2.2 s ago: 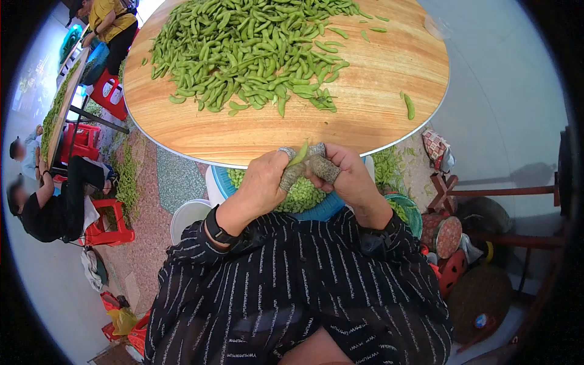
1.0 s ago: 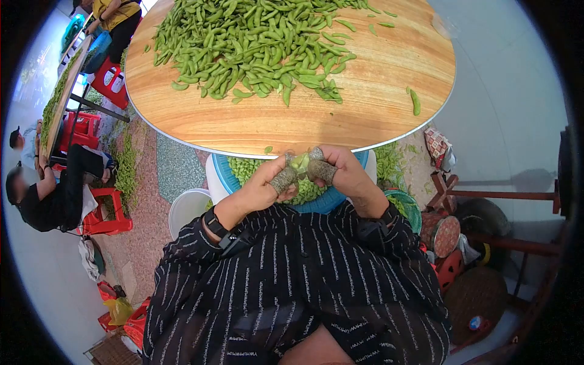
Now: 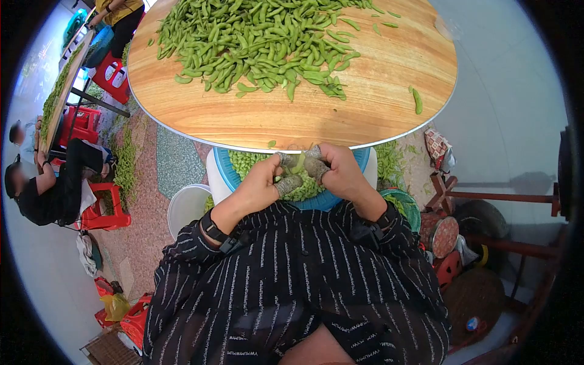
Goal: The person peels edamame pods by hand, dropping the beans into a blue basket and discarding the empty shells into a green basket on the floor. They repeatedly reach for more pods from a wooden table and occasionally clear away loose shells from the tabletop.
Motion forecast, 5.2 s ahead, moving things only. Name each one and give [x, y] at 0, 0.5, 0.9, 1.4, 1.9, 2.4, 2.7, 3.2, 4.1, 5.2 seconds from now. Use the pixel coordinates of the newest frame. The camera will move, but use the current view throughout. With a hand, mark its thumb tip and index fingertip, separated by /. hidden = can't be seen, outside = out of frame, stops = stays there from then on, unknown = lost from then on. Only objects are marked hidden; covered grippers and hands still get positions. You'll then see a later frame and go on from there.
left hand: [295, 179]/[297, 167] [296, 173]/[298, 174] [294, 182]/[294, 168] [296, 177]/[300, 162] [293, 174]/[293, 165] [290, 180]/[290, 169] [275, 182]/[277, 172] [258, 170]/[262, 165] [181, 214]/[171, 204] [280, 176]/[282, 172]
right hand: [315, 169]/[313, 165] [307, 168]/[307, 172] [318, 169]/[316, 165] [307, 179]/[302, 172] [301, 176]/[298, 172] [301, 179]/[299, 178] [303, 177]/[303, 173] [387, 192]/[386, 185] [284, 170]/[281, 168] [398, 183]/[392, 178]

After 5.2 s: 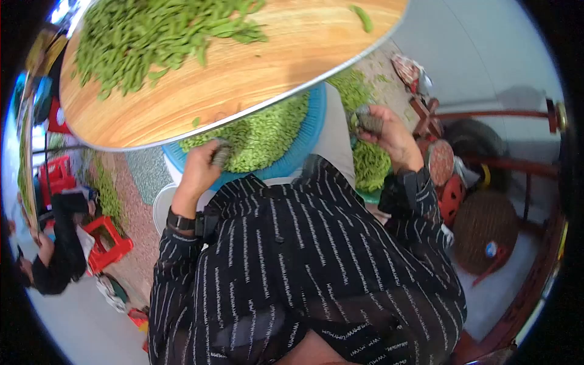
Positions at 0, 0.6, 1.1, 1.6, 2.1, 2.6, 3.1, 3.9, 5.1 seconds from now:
left hand: [224, 152]/[225, 146] [248, 163]/[252, 157] [322, 183]/[330, 144] [299, 150]/[288, 118] [226, 62]/[246, 65] [240, 52]/[255, 60] [260, 40]/[270, 47] [232, 57]/[259, 58] [192, 70]/[205, 80]
right hand: [365, 119]/[355, 114] [391, 170]/[392, 169] [352, 156]/[349, 142] [326, 148]/[325, 124] [388, 148]/[391, 142] [382, 142]/[382, 139] [378, 144]/[376, 146] [391, 169]/[391, 165] [368, 150]/[372, 146]

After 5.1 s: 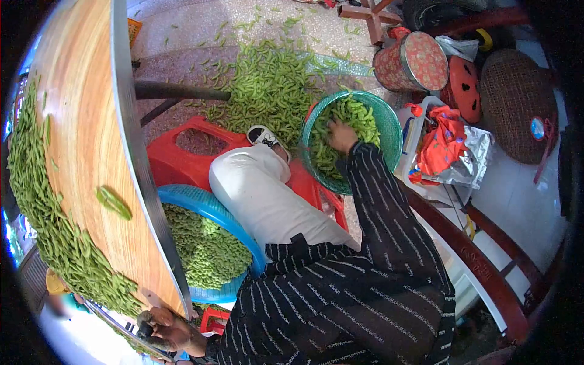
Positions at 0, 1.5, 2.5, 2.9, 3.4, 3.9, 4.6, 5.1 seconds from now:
left hand: [147, 332]/[154, 325] [149, 340]/[149, 324] [146, 340]/[147, 329] [146, 340]/[146, 324] [152, 347]/[149, 326] [154, 344]/[157, 325] [203, 335]/[214, 319] [206, 322]/[214, 313]
right hand: [329, 137]/[331, 124] [374, 140]/[377, 129] [330, 125]/[325, 110] [360, 147]/[360, 134] [378, 153]/[378, 141] [373, 153]/[370, 143] [211, 341]/[215, 329] [339, 194]/[343, 182]

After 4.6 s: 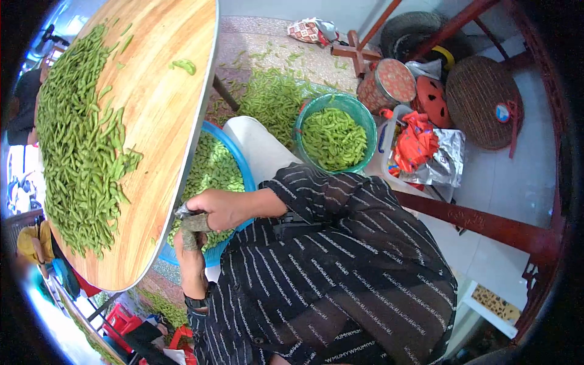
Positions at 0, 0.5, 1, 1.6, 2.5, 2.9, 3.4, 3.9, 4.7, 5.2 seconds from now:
green plastic basket: [335, 133] [334, 133] [336, 113] [328, 121] stops
left hand: [181, 231]/[198, 230] [189, 229]/[198, 232] [189, 220]/[200, 223] [199, 221]/[210, 223] [198, 202]/[204, 207] [195, 199]/[207, 203] [195, 223]/[193, 221] [196, 230]/[187, 224] [100, 232]/[93, 229] [106, 242]/[98, 234]
right hand: [190, 231]/[198, 228] [326, 172]/[329, 161] [337, 151]/[338, 149] [307, 141]/[303, 137] [326, 134]/[322, 129] [336, 140]/[331, 133] [193, 217]/[186, 217] [183, 213]/[181, 210] [193, 213]/[200, 214] [137, 235]/[128, 229]

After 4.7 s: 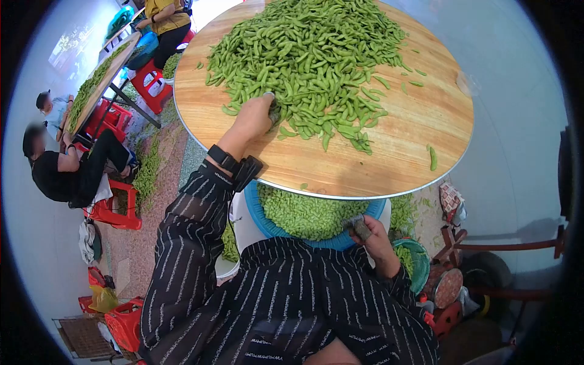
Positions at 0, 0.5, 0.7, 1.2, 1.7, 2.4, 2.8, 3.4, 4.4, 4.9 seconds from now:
green edamame pod: hidden [324, 153] [334, 169] [341, 181] [340, 184] [339, 190] [338, 198] [331, 202] [329, 209] [322, 211]
left hand: [271, 113]/[270, 103] [313, 148]/[310, 132] [328, 170]/[327, 147] [329, 195]/[327, 182] [323, 199]/[323, 188] [322, 204]/[326, 192] [332, 204]/[336, 193] [319, 215]/[314, 206] [326, 217]/[325, 214] [308, 218]/[312, 210]
right hand: [357, 224]/[350, 226] [340, 188]/[332, 171] [348, 182]/[342, 172] [349, 196]/[343, 185] [344, 202]/[336, 197] [341, 202]/[332, 194] [337, 212]/[331, 202] [336, 209]/[330, 212] [330, 224]/[326, 223] [329, 221]/[329, 220]

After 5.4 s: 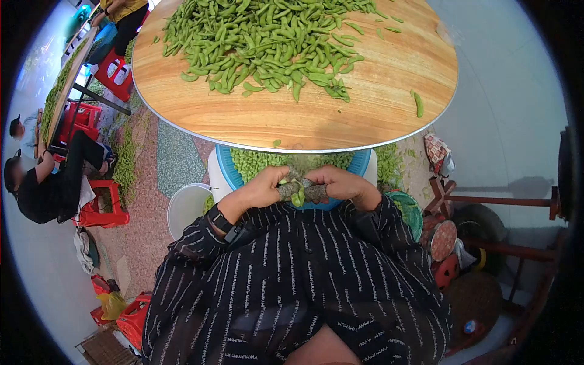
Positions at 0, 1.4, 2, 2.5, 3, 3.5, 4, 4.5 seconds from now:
green edamame pod: hidden [294, 85] [314, 133] [314, 141] [315, 142] [314, 144] [312, 150] [305, 161]
left hand: [298, 190]/[298, 185] [292, 97]/[290, 87] [295, 116]/[298, 150] [299, 154]/[305, 139] [291, 164]/[302, 146] [291, 162]/[302, 149] [307, 165]/[311, 154] [309, 169]/[303, 166]
right hand: [311, 197]/[309, 197] [337, 145]/[334, 127] [333, 144]/[332, 134] [330, 154]/[323, 153] [325, 154]/[317, 153] [316, 156]/[311, 157] [314, 165]/[308, 159] [308, 182]/[304, 173]

